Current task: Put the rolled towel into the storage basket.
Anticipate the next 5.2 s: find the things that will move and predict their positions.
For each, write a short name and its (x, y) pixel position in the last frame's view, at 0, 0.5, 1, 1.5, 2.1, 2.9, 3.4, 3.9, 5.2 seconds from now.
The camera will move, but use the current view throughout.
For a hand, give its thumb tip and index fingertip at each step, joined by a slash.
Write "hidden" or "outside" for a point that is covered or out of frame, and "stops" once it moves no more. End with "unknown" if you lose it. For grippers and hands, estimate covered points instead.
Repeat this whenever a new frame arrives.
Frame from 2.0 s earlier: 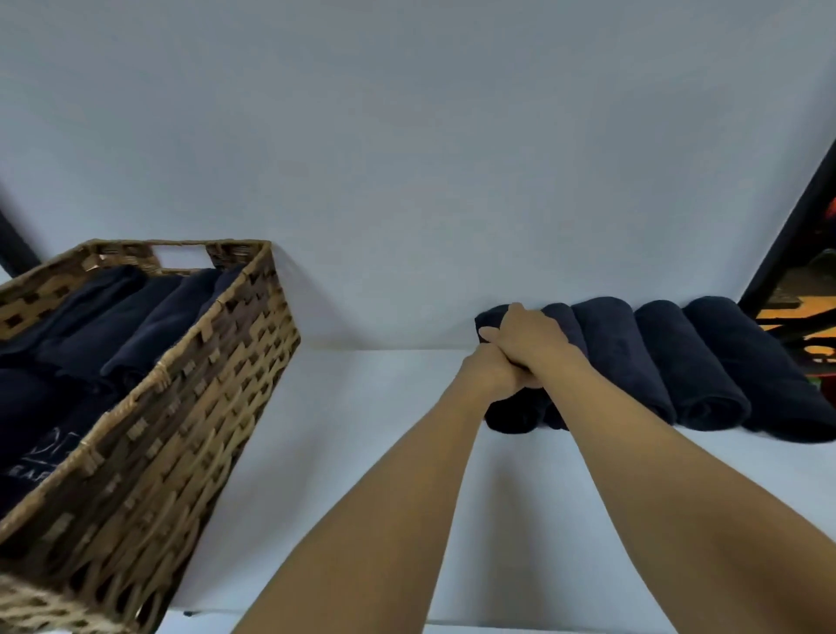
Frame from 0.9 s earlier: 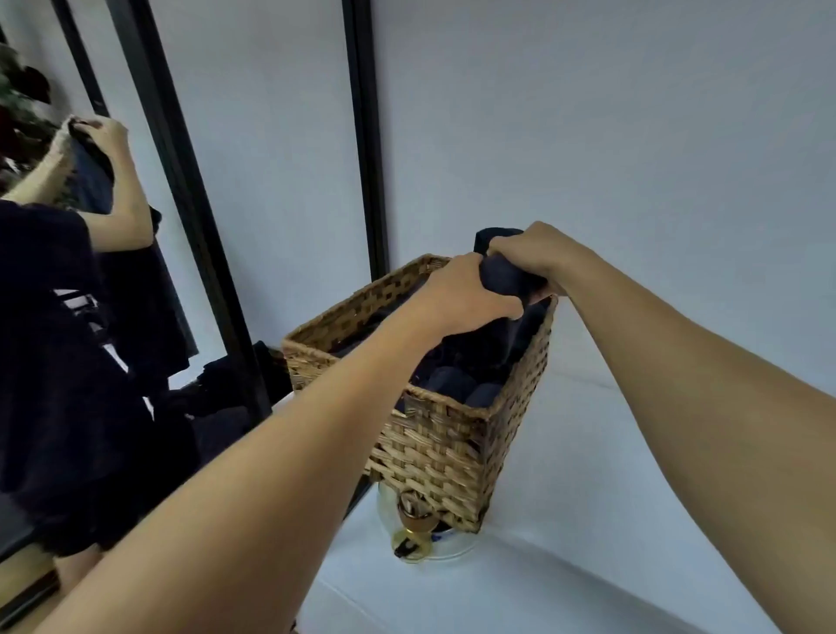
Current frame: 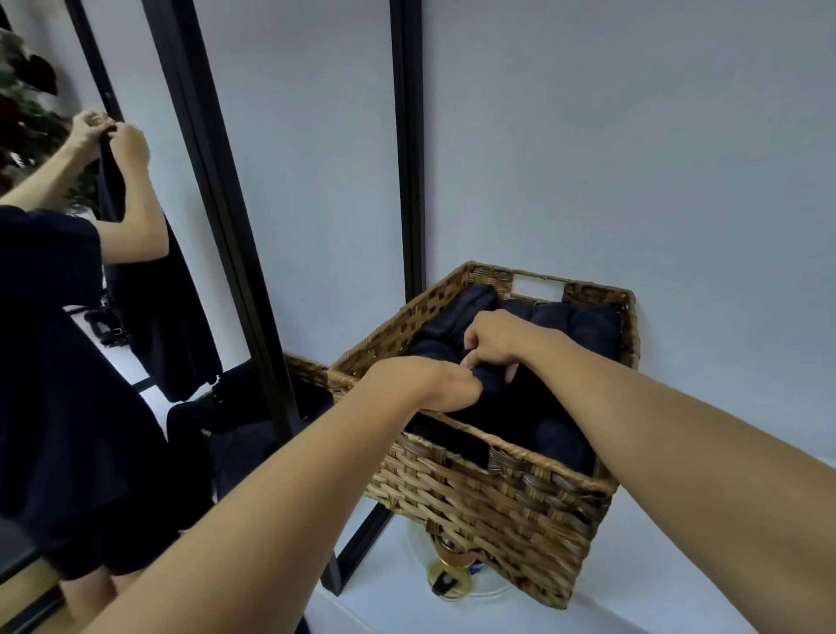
rolled navy towel: outside outside outside outside outside (827, 355) (542, 368) (531, 399) (544, 386)
left hand: (476, 384)/(461, 386) (460, 454)/(444, 406) (488, 359)/(490, 352) (803, 379)/(783, 377) outside outside/(835, 317) (585, 377)/(550, 343) (557, 430)/(518, 405) (594, 376)/(579, 360)
right hand: (464, 368)/(475, 364) (459, 368)/(463, 354) (488, 324)/(472, 327) outside outside (827, 284)/(835, 304) (542, 298)/(542, 307) (506, 366)/(519, 364) (564, 312)/(549, 315)

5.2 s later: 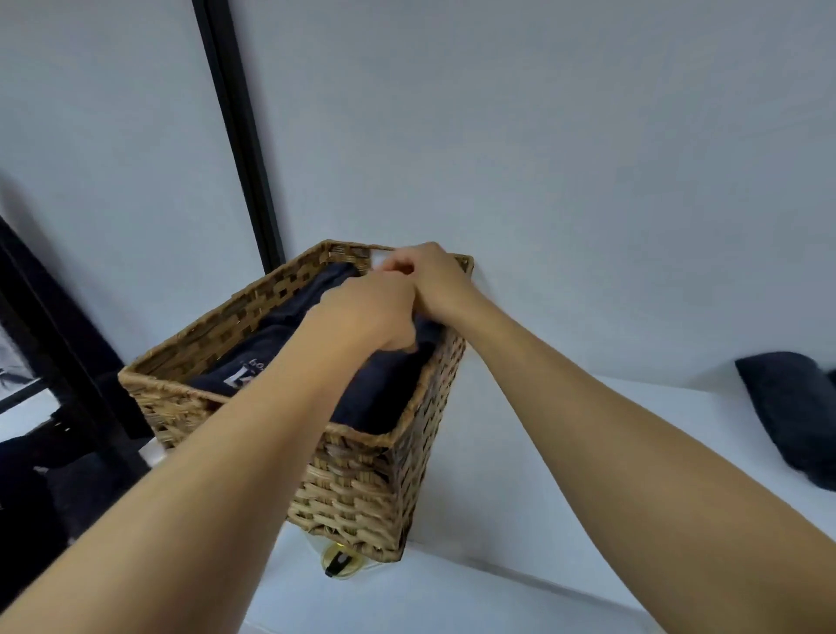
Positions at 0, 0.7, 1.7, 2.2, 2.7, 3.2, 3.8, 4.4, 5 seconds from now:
rolled navy towel: (797, 413) (813, 424) (516, 254) (395, 359) (399, 366) stops
rolled navy towel: outside outside outside outside outside outside outside outside (698, 302)
left hand: (410, 339)/(396, 326) outside (542, 267)/(513, 254) (417, 395)/(393, 379) (395, 362)/(372, 368) (417, 313)/(409, 311) outside/(818, 390) outside (721, 327)/(685, 298)
right hand: (384, 281)/(371, 285) (822, 401)/(827, 403) (495, 190)/(504, 194) (371, 315)/(399, 313) (374, 340)/(393, 336) (398, 290)/(394, 296) outside outside (669, 255)/(674, 276)

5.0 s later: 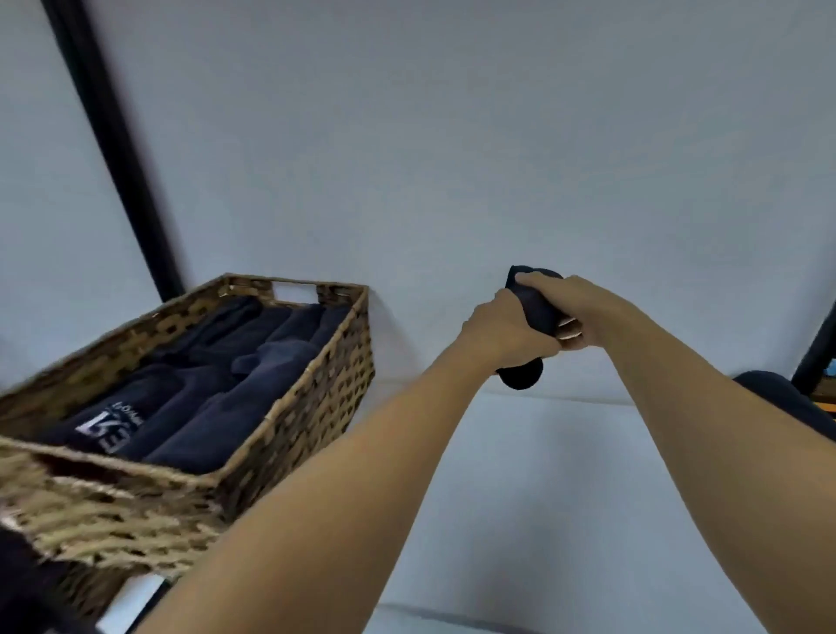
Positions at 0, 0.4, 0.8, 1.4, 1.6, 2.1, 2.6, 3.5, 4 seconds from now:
rolled navy towel: (529, 324) (217, 327) (187, 392) (177, 395) hidden hidden hidden (173, 396) (173, 396)
rolled navy towel: (788, 401) hidden hidden hidden hidden hidden (799, 442) (495, 328) (87, 324)
left hand: (551, 346)/(527, 320) (246, 340)/(245, 306) (194, 373)/(192, 374) (199, 366)/(183, 367) (279, 326)/(280, 317) (703, 375)/(666, 359) (816, 431)/(805, 435) (501, 345)/(484, 310) (119, 328)/(96, 280)
right hand: (517, 282)/(529, 300) (269, 259)/(279, 267) (217, 338)/(228, 346) (188, 329)/(194, 342) (269, 283)/(270, 287) (681, 335)/(676, 352) (789, 410)/(819, 411) (480, 265)/(496, 276) (126, 263)/(161, 263)

